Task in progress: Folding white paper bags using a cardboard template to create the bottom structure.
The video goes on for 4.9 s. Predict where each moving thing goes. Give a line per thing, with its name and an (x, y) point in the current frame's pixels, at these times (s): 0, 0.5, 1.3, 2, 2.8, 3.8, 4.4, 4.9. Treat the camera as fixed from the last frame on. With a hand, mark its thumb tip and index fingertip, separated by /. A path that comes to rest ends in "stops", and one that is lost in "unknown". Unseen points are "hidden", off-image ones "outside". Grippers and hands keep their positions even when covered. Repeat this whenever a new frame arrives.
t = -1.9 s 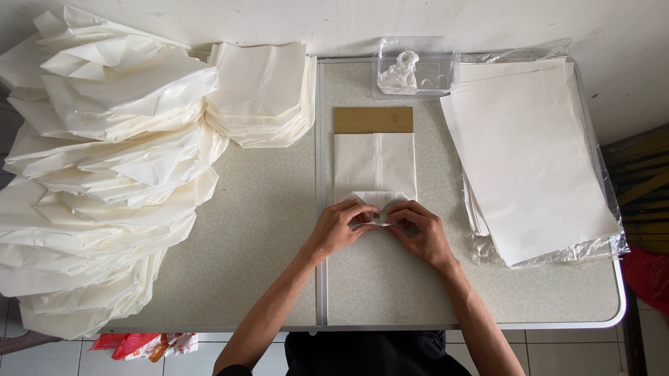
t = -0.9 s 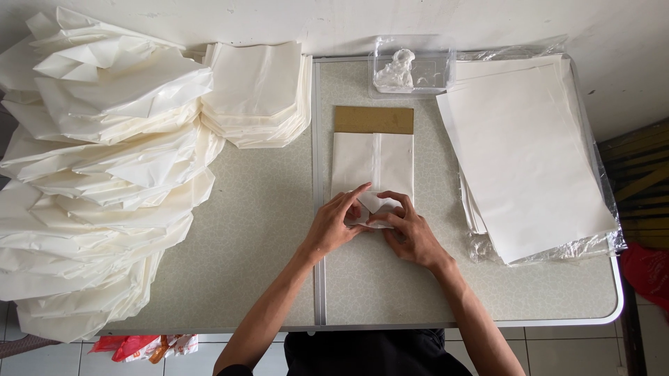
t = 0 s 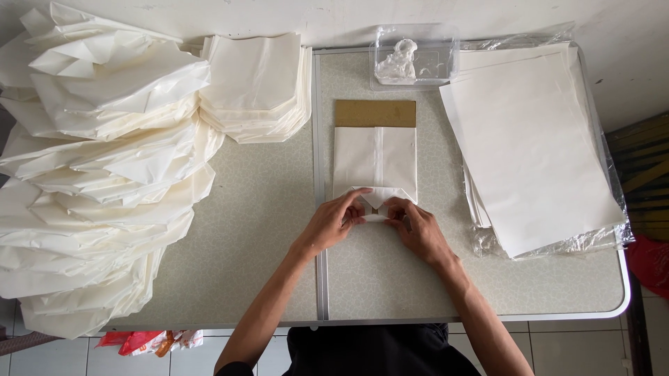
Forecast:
left hand: (365, 220)/(370, 191) (365, 215)/(361, 187) (371, 204)/(363, 179) (375, 195)/(364, 169) (380, 197)/(363, 156) (380, 218)/(375, 164) (364, 218)/(366, 168) (378, 201)/(370, 158)
right hand: (390, 221)/(389, 207) (390, 212)/(406, 193) (385, 205)/(397, 195) (389, 209)/(398, 188) (381, 215)/(393, 174) (380, 218)/(406, 174) (396, 217)/(409, 172) (379, 198)/(405, 168)

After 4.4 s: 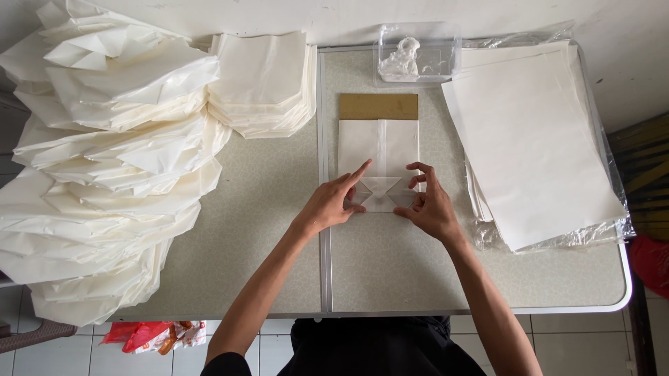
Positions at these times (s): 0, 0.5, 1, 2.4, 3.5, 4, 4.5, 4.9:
left hand: (366, 212)/(368, 163) (380, 195)/(372, 154) (378, 204)/(368, 162) (384, 191)/(386, 172) (384, 188)/(385, 167) stops
right hand: (397, 211)/(411, 167) (381, 193)/(406, 163) (385, 214)/(402, 166) (389, 194)/(407, 160) (383, 201)/(401, 159) (381, 195)/(401, 154) (397, 205)/(403, 152) (386, 191)/(399, 154)

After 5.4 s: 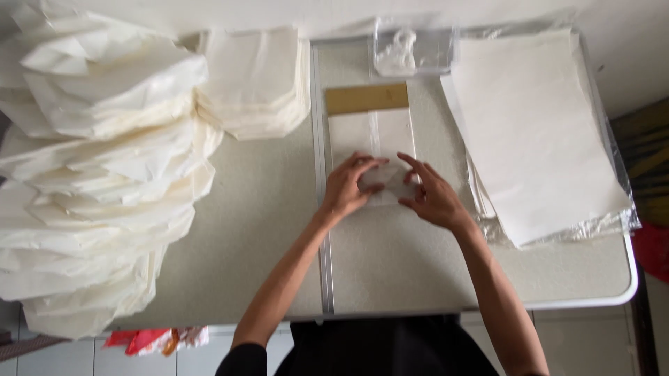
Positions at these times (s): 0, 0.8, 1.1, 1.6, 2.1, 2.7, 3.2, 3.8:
left hand: (387, 185)/(384, 163) (384, 190)/(383, 165) (384, 189)/(385, 169) (368, 208)/(374, 162) (366, 211)/(369, 157) (366, 211)/(370, 159) (379, 188)/(373, 152) (359, 213)/(367, 160)
right hand: (399, 203)/(400, 154) (403, 205)/(403, 151) (382, 199)/(391, 151) (387, 197)/(398, 147) (366, 201)/(363, 149) (382, 184)/(375, 143) (383, 190)/(377, 153) (407, 207)/(379, 170)

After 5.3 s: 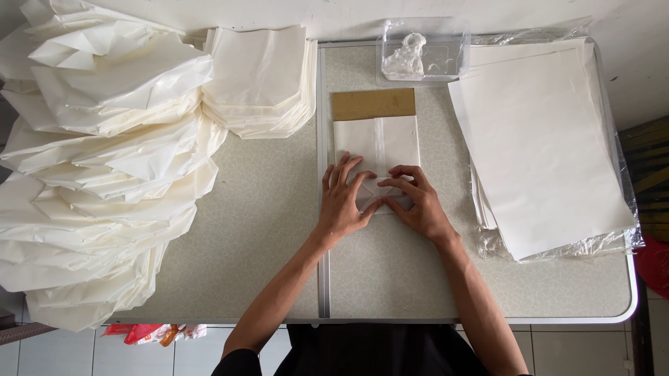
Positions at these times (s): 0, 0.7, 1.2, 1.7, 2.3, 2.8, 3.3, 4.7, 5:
brown cardboard template: (373, 104) (373, 104) (373, 104) (373, 104) (373, 104) (373, 104) (373, 104) (390, 107) (385, 111)
left hand: (383, 203)/(374, 179) (384, 202)/(375, 178) (383, 202)/(375, 177) (384, 200)/(375, 177) (384, 198)/(375, 177) (381, 194)/(374, 178) (382, 192)/(374, 177) (356, 213)/(364, 171) (371, 205)/(367, 173)
right hand: (384, 200)/(380, 184) (400, 205)/(383, 196) (402, 204)/(385, 196) (401, 205)/(382, 190) (400, 203)/(384, 190) (387, 192)/(387, 173) (387, 193)/(389, 170) (396, 217)/(399, 163) (391, 209)/(394, 166)

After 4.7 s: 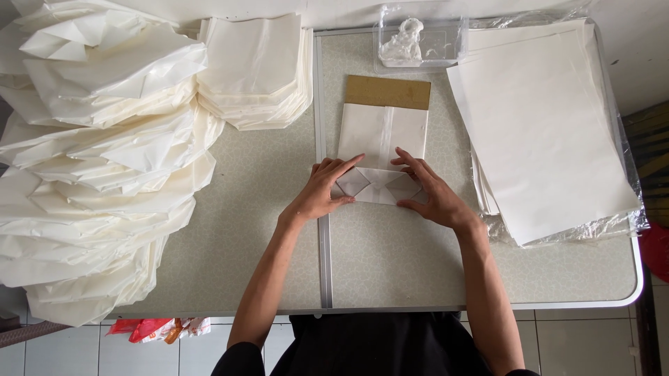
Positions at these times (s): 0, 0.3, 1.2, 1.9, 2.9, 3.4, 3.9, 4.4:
brown cardboard template: (388, 92) (382, 96) (377, 91) stops
left hand: (356, 202)/(363, 159) (371, 194)/(366, 161) (345, 186)/(355, 180) (345, 198)/(355, 195) (371, 158)/(370, 127) (354, 150)/(347, 122) (337, 154)/(321, 126) (373, 142)/(369, 111)
right hand: (397, 205)/(398, 149) (391, 196)/(393, 152) (418, 189)/(408, 155) (413, 194)/(401, 166) (396, 141)/(394, 111) (399, 142)/(401, 112) (418, 142)/(438, 107) (394, 142)/(397, 103)

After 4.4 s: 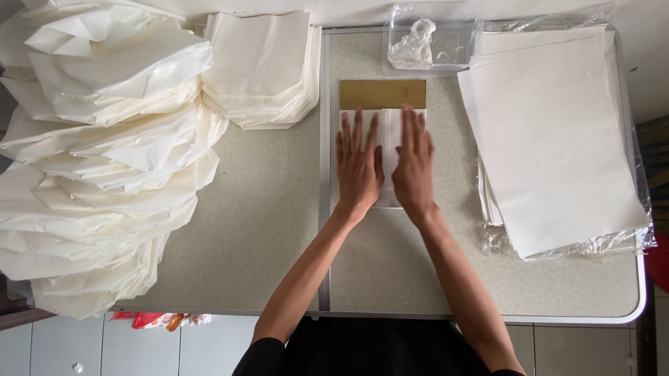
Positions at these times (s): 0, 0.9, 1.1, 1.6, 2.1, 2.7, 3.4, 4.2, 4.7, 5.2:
white paper bag: (384, 158) (381, 158) (381, 164) (369, 165) (364, 137) (370, 136) (351, 116) (369, 137) (368, 138) (390, 139)
brown cardboard template: (383, 94) (379, 94) (385, 99) (358, 98) (297, 110) (297, 120) (275, 117) (296, 119) (297, 120) (299, 124)
left hand: (378, 147)/(375, 116) (351, 160)/(336, 135) (350, 157)/(342, 142) (348, 159)/(312, 129) (314, 145)/(315, 132) (290, 145)/(296, 133) (280, 143)/(294, 125) (297, 137)/(297, 126) (292, 140)/(300, 128) (273, 138)/(286, 125)
right hand: (400, 148)/(404, 109) (418, 144)/(430, 114) (396, 156)/(423, 118) (405, 151)/(451, 110) (411, 153)/(429, 117) (423, 147)/(440, 116) (446, 141)/(471, 115) (418, 152)/(435, 119) (423, 151)/(459, 124) (447, 150)/(487, 128)

